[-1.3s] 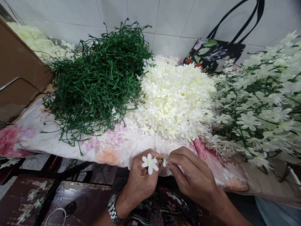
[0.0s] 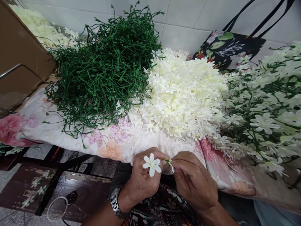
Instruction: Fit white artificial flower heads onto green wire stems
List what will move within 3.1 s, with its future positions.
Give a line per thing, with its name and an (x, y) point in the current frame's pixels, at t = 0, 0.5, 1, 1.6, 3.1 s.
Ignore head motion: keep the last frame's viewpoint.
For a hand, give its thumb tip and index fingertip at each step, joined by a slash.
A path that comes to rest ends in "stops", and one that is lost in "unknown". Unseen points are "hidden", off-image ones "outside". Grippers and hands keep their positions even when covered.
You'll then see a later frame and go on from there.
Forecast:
green wire stem with two white flowers: (158, 163) (158, 164) (153, 160) (156, 161) (160, 170)
left hand: (163, 160)/(170, 166) (159, 163)/(167, 169) (164, 157)/(163, 168) (163, 158)/(168, 167) (164, 161)/(171, 168)
right hand: (176, 165)/(170, 166) (173, 160)/(167, 165) (174, 170)/(171, 154) (175, 160)/(170, 164) (181, 164)/(177, 169)

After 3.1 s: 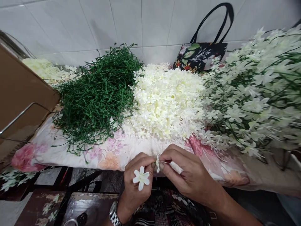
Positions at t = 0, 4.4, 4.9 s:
green forked wire stem: hidden (73, 153) (79, 148)
left hand: (152, 163)/(158, 168) (65, 160)/(68, 152) (78, 147)/(81, 149)

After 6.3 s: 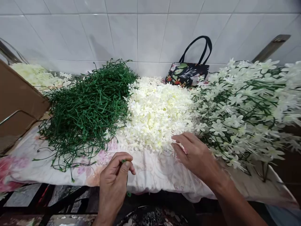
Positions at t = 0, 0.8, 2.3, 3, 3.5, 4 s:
green forked wire stem: (126, 171) (154, 166) (134, 170) (135, 176) (133, 178) (130, 182)
white artificial flower head: hidden (162, 158) (149, 164) (150, 169) (149, 171) (146, 176)
thin white plastic stamen: hidden hidden (177, 152) (154, 166) (152, 171) (149, 174)
left hand: (127, 159)/(131, 161) (158, 164)/(164, 159) (150, 162)/(147, 161) (150, 167)/(147, 165) (149, 169)/(149, 170) (146, 173)/(146, 172)
right hand: (176, 143)/(172, 142) (167, 161)/(162, 163) (175, 153)/(175, 153) (157, 167)/(154, 169) (155, 172)/(150, 173) (155, 183)/(146, 182)

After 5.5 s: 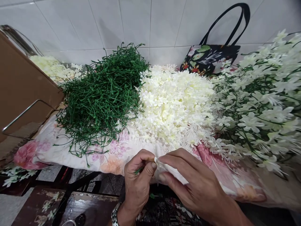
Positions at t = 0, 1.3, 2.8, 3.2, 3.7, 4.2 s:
green forked wire stem: (140, 171) (151, 172) (154, 174) stops
white artificial flower head: (157, 162) (179, 171) (165, 165) (162, 162) (164, 165) (168, 168)
thin white plastic stamen: (161, 166) (174, 171) (170, 167) (167, 163) (169, 166) (173, 167)
left hand: (157, 160)/(156, 165) (159, 166)/(165, 167) (165, 166)/(164, 182) (162, 163)/(160, 179) (162, 164)/(161, 180) (167, 165)/(165, 180)
right hand: (169, 172)/(161, 164) (176, 167)/(176, 173) (172, 168)/(170, 171) (167, 163)/(165, 167) (169, 167)/(165, 166) (176, 167)/(170, 167)

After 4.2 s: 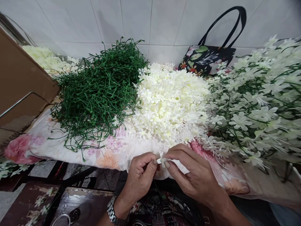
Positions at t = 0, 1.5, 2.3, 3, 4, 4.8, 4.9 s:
green forked wire stem: (148, 166) (149, 164) (151, 169) (150, 166) (145, 166) (148, 145) (151, 148)
white artificial flower head: (162, 161) (162, 160) (164, 169) (159, 165) (134, 176) (140, 146) (144, 150)
thin white plastic stamen: (166, 160) (167, 161) (169, 169) hidden hidden hidden hidden
left hand: (161, 158)/(158, 173) (159, 159)/(159, 174) (161, 166)/(159, 179) (160, 160)/(153, 174) (158, 169)/(158, 168) (156, 145)/(153, 150) (157, 147)/(156, 152)
right hand: (170, 160)/(164, 161) (176, 161)/(172, 159) (168, 171)/(168, 170) (164, 163)/(162, 169) (167, 175)/(158, 179) (189, 145)/(182, 152) (189, 146)/(182, 152)

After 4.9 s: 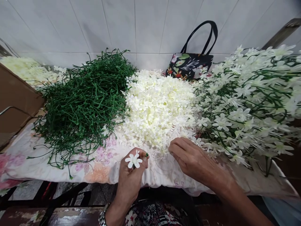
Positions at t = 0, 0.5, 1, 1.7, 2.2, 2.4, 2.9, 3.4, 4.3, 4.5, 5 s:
green forked wire stem: (141, 157) (143, 161) (147, 160) (162, 173) (154, 169) (158, 171) (156, 172) (161, 160) (160, 160) (162, 159) (158, 158)
white artificial flower head: (134, 160) (136, 166) (143, 164) (167, 182) (157, 178) (162, 180) (161, 177) (166, 163) (164, 162) (166, 160) (157, 161)
thin white plastic stamen: hidden hidden hidden (171, 179) (161, 174) (166, 176) (164, 174) (169, 161) (167, 161) (168, 158) hidden
left hand: (147, 155)/(146, 161) (150, 160)/(152, 162) (152, 161)/(155, 164) (151, 175)/(161, 177) (146, 179)/(160, 171) (148, 178)/(161, 174) (147, 178)/(161, 170) (151, 163)/(161, 160) (152, 165)/(162, 161) (155, 166)/(164, 162) (158, 155)/(163, 162)
right hand: (178, 151)/(173, 157) (177, 157)/(172, 160) (171, 152)/(167, 157) (169, 151)/(167, 157) (167, 153)/(160, 157) (169, 152)/(163, 158) (175, 154)/(169, 159) (178, 154)/(170, 159) (176, 153)/(171, 158) (177, 154)/(170, 159) (183, 157)/(176, 157)

